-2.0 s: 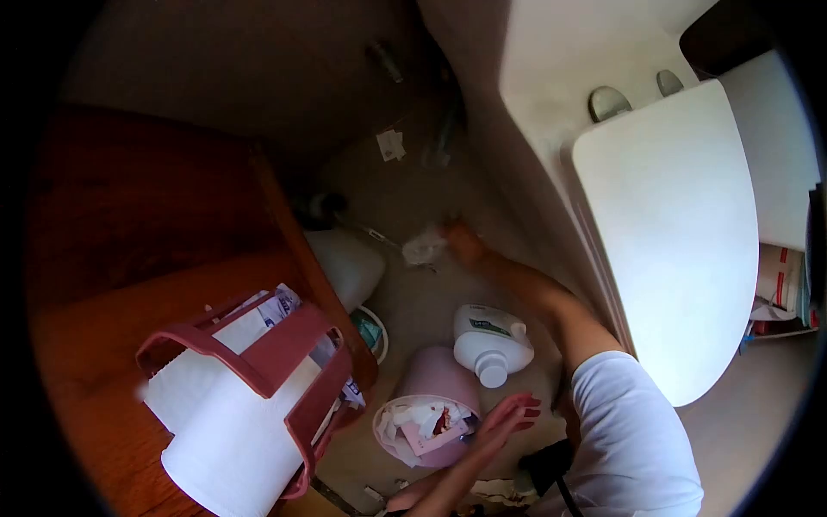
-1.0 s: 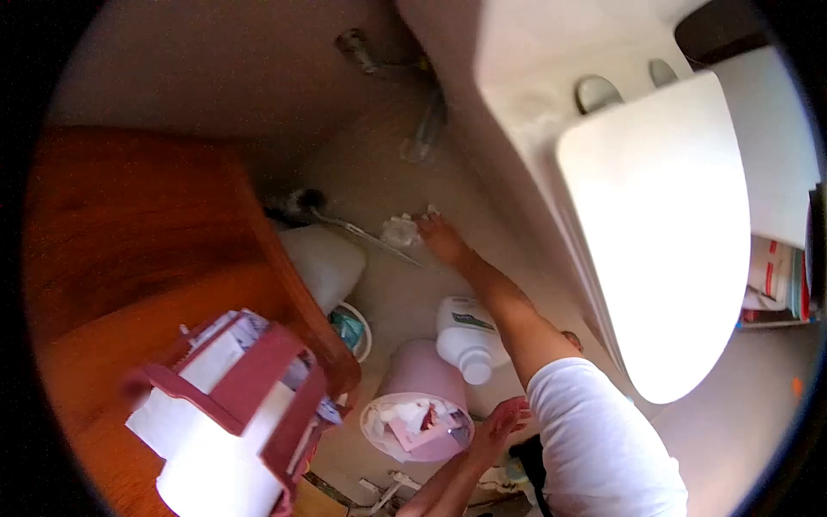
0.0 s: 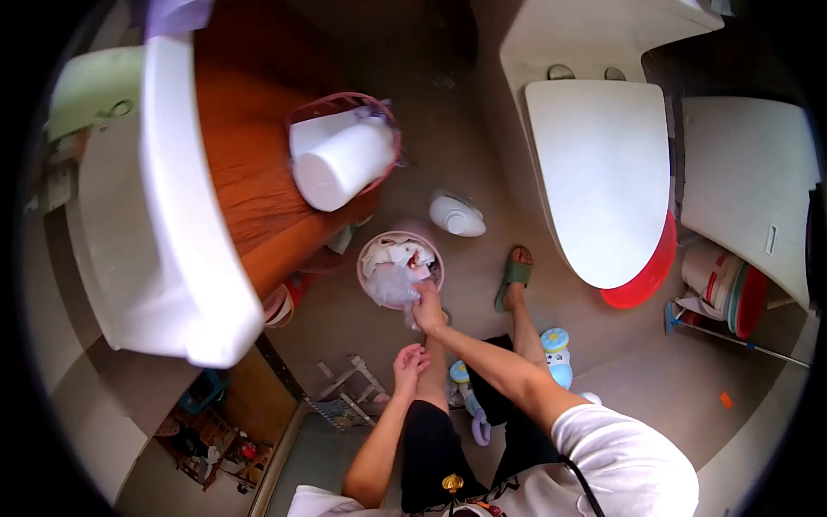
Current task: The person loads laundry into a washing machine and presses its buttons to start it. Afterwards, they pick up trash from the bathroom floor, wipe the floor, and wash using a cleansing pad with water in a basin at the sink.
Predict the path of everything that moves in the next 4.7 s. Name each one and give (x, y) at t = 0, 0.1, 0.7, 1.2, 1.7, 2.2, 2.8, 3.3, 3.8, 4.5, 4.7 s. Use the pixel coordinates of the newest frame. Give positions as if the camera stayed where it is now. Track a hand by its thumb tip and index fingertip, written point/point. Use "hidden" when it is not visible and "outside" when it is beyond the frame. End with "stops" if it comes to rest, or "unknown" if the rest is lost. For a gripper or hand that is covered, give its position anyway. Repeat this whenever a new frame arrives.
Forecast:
crumpled clear plastic wrapper: (392, 284) (389, 272) (360, 308) (382, 410) stops
small white paper scrap: (421, 273) (426, 260) (439, 263) (472, 266) (472, 266) hidden hidden hidden hidden hidden hidden
left hand: (417, 351)/(418, 344) (412, 367)/(413, 359) (400, 421)/(404, 414) (400, 468)/(400, 461) (433, 485)/(431, 480) (399, 477)/(397, 469) outside outside outside outside (309, 477)/(315, 476)
right hand: (418, 301)/(414, 285) (412, 289)/(410, 267) (434, 305)/(424, 276) (480, 360)/(471, 336) (567, 301)/(562, 301) (498, 374)/(501, 365) (303, 447)/(300, 440) (276, 505)/(277, 501) outside outside (258, 427)/(258, 431)

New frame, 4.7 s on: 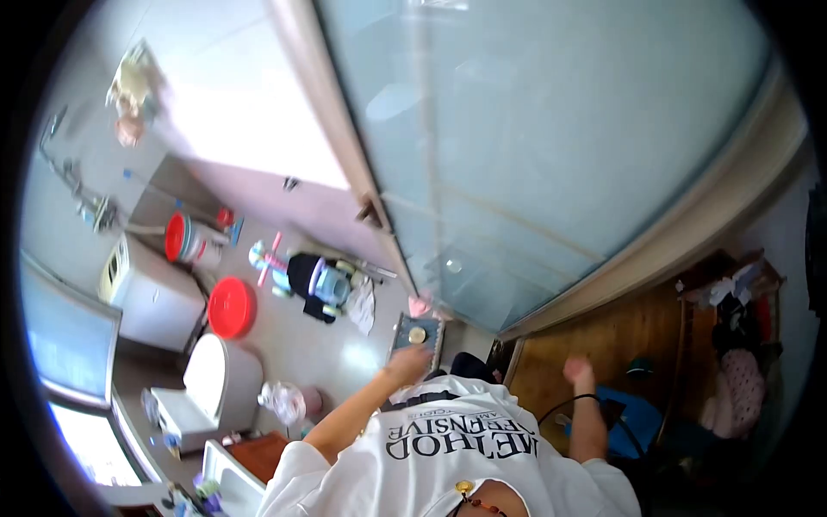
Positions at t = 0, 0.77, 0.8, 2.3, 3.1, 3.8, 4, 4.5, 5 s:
left hand: (424, 369)/(431, 356) (380, 465)/(378, 461) (382, 469)/(380, 465) (103, 434)/(90, 436) (324, 408)/(314, 405) (277, 462)/(266, 480) (279, 456)/(268, 476) (272, 454)/(261, 470) (268, 456)/(257, 471)
right hand: (583, 355)/(579, 357) (460, 345)/(459, 344) (458, 347)/(457, 347) (387, 308)/(390, 309) (363, 313)/(363, 312) (312, 309)/(309, 311) (303, 284)/(303, 285) (259, 304)/(262, 307) (260, 279)/(264, 280)

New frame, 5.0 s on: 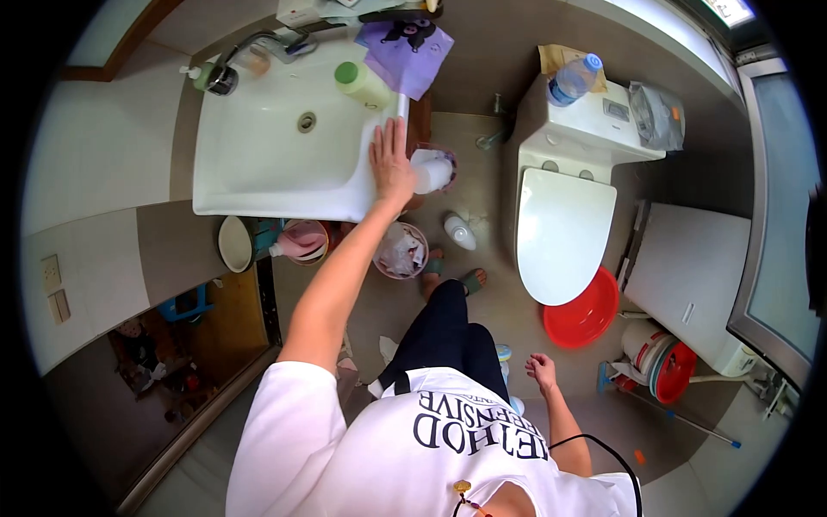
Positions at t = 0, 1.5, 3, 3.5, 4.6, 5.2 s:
clear water bottle with blue label: (574, 80) (574, 80) (495, 135) (324, 165) (309, 137) (309, 137)
beige wet wipe pack with pink lid: (570, 66) (570, 66) (570, 66) (570, 66) (565, 64) (591, 97)
left hand: (402, 158)/(400, 120) (388, 145)/(382, 106) (446, 191)/(423, 128) (303, 176)/(314, 143) (509, 82)/(488, 89) (540, 120)/(521, 116)
right hand: (532, 360)/(530, 356) (512, 292)/(513, 285) (481, 180)/(494, 123) (525, 183)/(525, 160) (555, 87)/(554, 81) (567, 132)/(567, 125)

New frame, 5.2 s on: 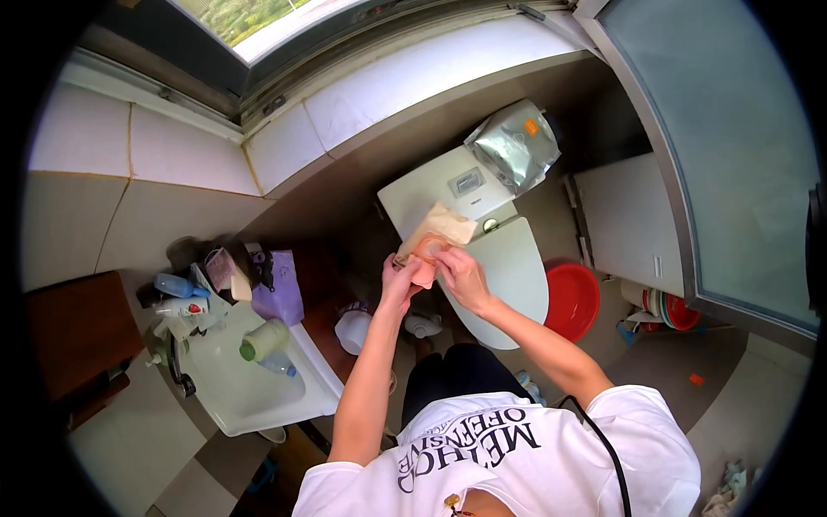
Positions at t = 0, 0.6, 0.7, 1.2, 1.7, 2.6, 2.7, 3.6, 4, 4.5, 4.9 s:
beige wet wipe pack with pink lid: (434, 238) (420, 283) (418, 288) (403, 315) (403, 332) (381, 362) (377, 373) (389, 350) (379, 340) (335, 417) (329, 422)
white wet wipe: hidden hidden (423, 287) (416, 338) (417, 329) (426, 360) (435, 351) (397, 346) (410, 356) (465, 349) (463, 360)
left hand: (418, 258)/(406, 252) (415, 293)/(393, 282) (408, 296)/(384, 282) (398, 319)/(375, 307) (409, 329)/(384, 314) (384, 349)/(366, 331) (377, 358)/(361, 337) (391, 344)/(377, 330) (387, 348)/(366, 327) (326, 389)/(313, 387) (379, 394)/(343, 388)
right hand: (442, 262)/(439, 254) (426, 280)/(429, 277) (427, 297)/(432, 294) (416, 324)/(423, 320) (416, 318)/(423, 317) (432, 349)/(436, 352) (445, 340)/(448, 347) (399, 334)/(406, 332) (414, 367)/(410, 363) (471, 340)/(471, 342) (466, 352)/(470, 353)

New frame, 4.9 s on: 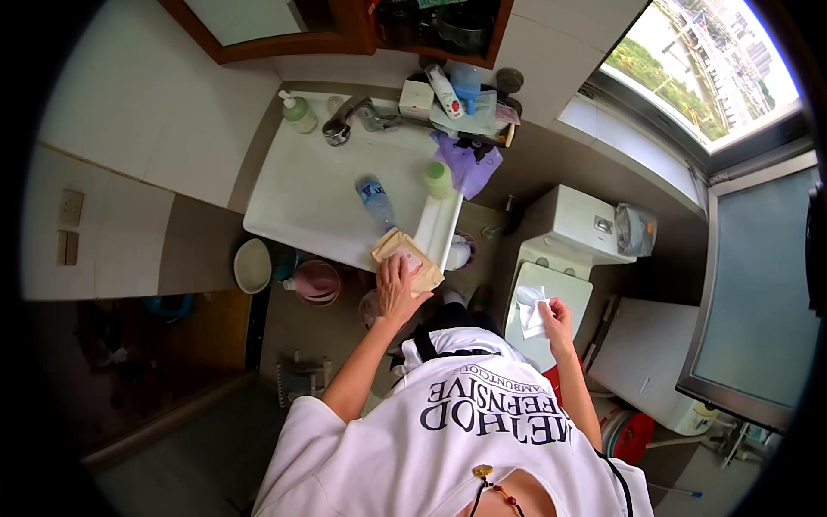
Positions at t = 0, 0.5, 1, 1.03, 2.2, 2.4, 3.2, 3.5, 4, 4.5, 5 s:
beige wet wipe pack with pink lid: (407, 261) (421, 244) (438, 260) (441, 260) (415, 221) stops
white wet wipe: (531, 310) (524, 319) (527, 354) (528, 355) (381, 350) (376, 350) (371, 322) (381, 318) (385, 190) (407, 116) (392, 153)
cream plastic wash basin: (252, 266) (252, 266) (252, 266) (252, 266) (252, 266) (255, 238) (253, 225) (267, 244) (263, 181) (306, 112) (317, 124)
chrome faucet lever: (384, 121) (384, 121) (384, 121) (384, 121) (384, 121) (384, 121) (384, 121) (384, 121) (384, 121) (392, 107) (390, 103)
left hand: (428, 291)/(407, 259) (435, 294)/(426, 255) (412, 276)/(430, 263) (410, 276)/(430, 263) (272, 283)/(277, 284) (274, 274)/(279, 277) (258, 261)/(262, 260) (261, 289)/(267, 286) (282, 258)/(281, 246) (314, 226)/(310, 221) (327, 217)/(322, 216)
right hand: (541, 304)/(541, 308) (534, 314)/(533, 317) (534, 345)/(533, 348) (534, 347)/(533, 350) (405, 355)/(409, 359) (396, 357)/(403, 361) (384, 326)/(391, 329) (390, 310)/(395, 306) (383, 151)/(392, 150) (401, 127)/(404, 128) (404, 130)/(410, 128)

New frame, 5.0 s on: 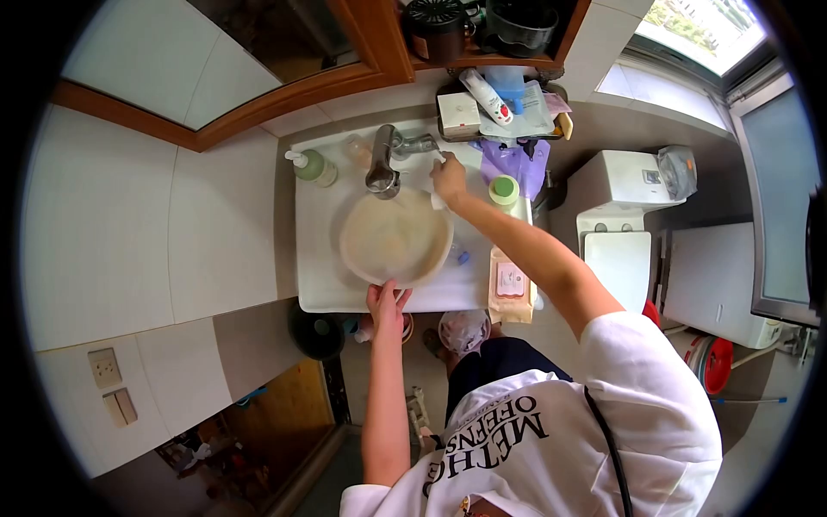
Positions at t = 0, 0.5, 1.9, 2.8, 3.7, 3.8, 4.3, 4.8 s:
white wet wipe: (439, 194) (475, 318) (404, 245) stops
cream plastic wash basin: (395, 237) (398, 226) (408, 241) (408, 237) (408, 245) stops
left hand: (394, 281)/(387, 281) (394, 266)/(389, 264) (405, 275)/(407, 268) (404, 275)/(402, 264) (409, 284)/(406, 272) stops
right hand: (436, 161)/(439, 155) (461, 285)/(457, 275) (488, 217)/(444, 211) (481, 208)/(463, 234) (435, 226)/(436, 219) (427, 220)/(430, 215) (405, 200)/(410, 193) (401, 197)/(400, 189)

